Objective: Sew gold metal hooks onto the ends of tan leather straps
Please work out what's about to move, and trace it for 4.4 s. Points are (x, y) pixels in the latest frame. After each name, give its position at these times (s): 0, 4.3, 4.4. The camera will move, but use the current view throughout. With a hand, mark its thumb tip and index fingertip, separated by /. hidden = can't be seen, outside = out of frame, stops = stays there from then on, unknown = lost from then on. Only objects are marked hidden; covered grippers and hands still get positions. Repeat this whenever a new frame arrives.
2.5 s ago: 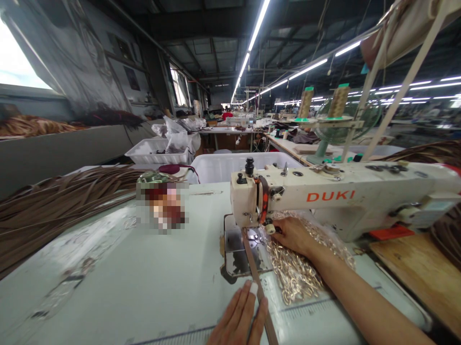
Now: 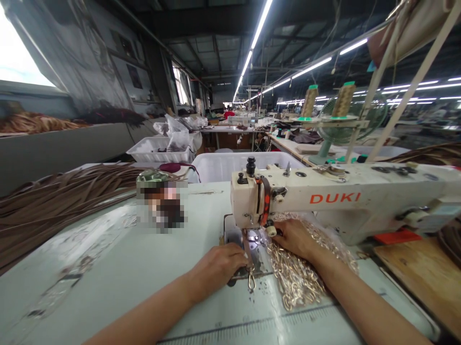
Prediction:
dark metal thread snips: hidden outside (259, 298)
left hand: (247, 263)/(252, 270) (207, 183)/(212, 180) (218, 240)/(230, 231)
right hand: (277, 236)/(274, 237) outside (246, 316)/(245, 344)

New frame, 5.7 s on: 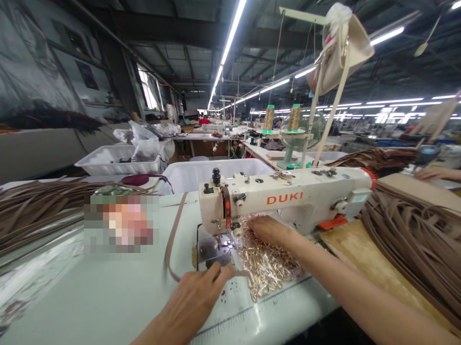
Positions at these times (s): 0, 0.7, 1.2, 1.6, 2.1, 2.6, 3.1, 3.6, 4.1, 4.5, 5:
tan leather strap: (169, 264) (186, 251) (187, 256) (187, 260) (187, 263) (185, 257) (188, 233) (187, 226) (218, 246) stops
gold metal hook: hidden (251, 254) (234, 263) (234, 275) (234, 277) (235, 274) hidden hidden hidden (219, 252) (217, 253)
dark metal thread snips: hidden (274, 252) (248, 276) (260, 264) (250, 278) (253, 280) (235, 254) hidden hidden hidden hidden
left hand: (215, 282)/(231, 274) (231, 271)/(235, 271) (229, 271)/(233, 272) (232, 280)/(241, 274) (229, 279)/(234, 285) (231, 277)/(236, 278) (217, 264)/(218, 267) (216, 262)/(218, 258) (215, 256)/(221, 255) (215, 250)/(221, 248) (211, 252)/(219, 246)
right hand: (252, 232)/(250, 230) (251, 255)/(253, 254) (244, 274)/(235, 264) (240, 269)/(235, 270) (238, 279)/(236, 280) (239, 278)/(244, 293) (230, 263)/(232, 267) (224, 267)/(223, 271) (229, 257)/(224, 258) (232, 260)/(226, 257) (226, 263)/(222, 257)

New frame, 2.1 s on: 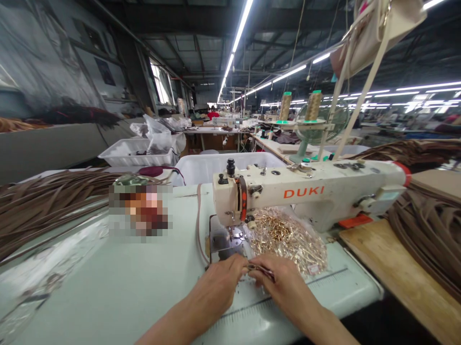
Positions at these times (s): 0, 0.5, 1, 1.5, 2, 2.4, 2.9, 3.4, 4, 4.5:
tan leather strap: (202, 251) (200, 246) (202, 222) (201, 216) (231, 237) (232, 239) (231, 238) (233, 236) (232, 235) (235, 233)
gold metal hook: (249, 268) (250, 266) hidden hidden hidden (232, 243) (230, 244) (234, 251) (233, 248) (233, 245)
dark metal thread snips: (264, 271) (269, 274) (249, 246) hidden hidden hidden hidden hidden hidden hidden
left hand: (243, 270)/(248, 276) (246, 268)/(250, 270) (230, 254)/(231, 257) (230, 252)/(231, 248) (228, 247)/(233, 246) (228, 241)/(234, 239) (224, 242)/(231, 237) stops
right hand: (252, 271)/(250, 272) (254, 270)/(259, 285) (244, 255)/(246, 259) (238, 258)/(236, 261) (242, 248)/(236, 248) (245, 251)/(239, 248) (239, 254)/(234, 248) (248, 244)/(248, 248) (253, 235)/(253, 237) (250, 234)/(252, 237)

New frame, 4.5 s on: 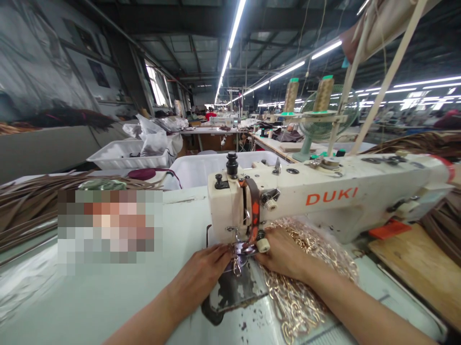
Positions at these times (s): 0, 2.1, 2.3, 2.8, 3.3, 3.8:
tan leather strap: (238, 249) (187, 230) (188, 230) (185, 230) (186, 228) hidden
left hand: (224, 263)/(239, 255) (226, 258)/(234, 257) (227, 255)/(237, 254) stops

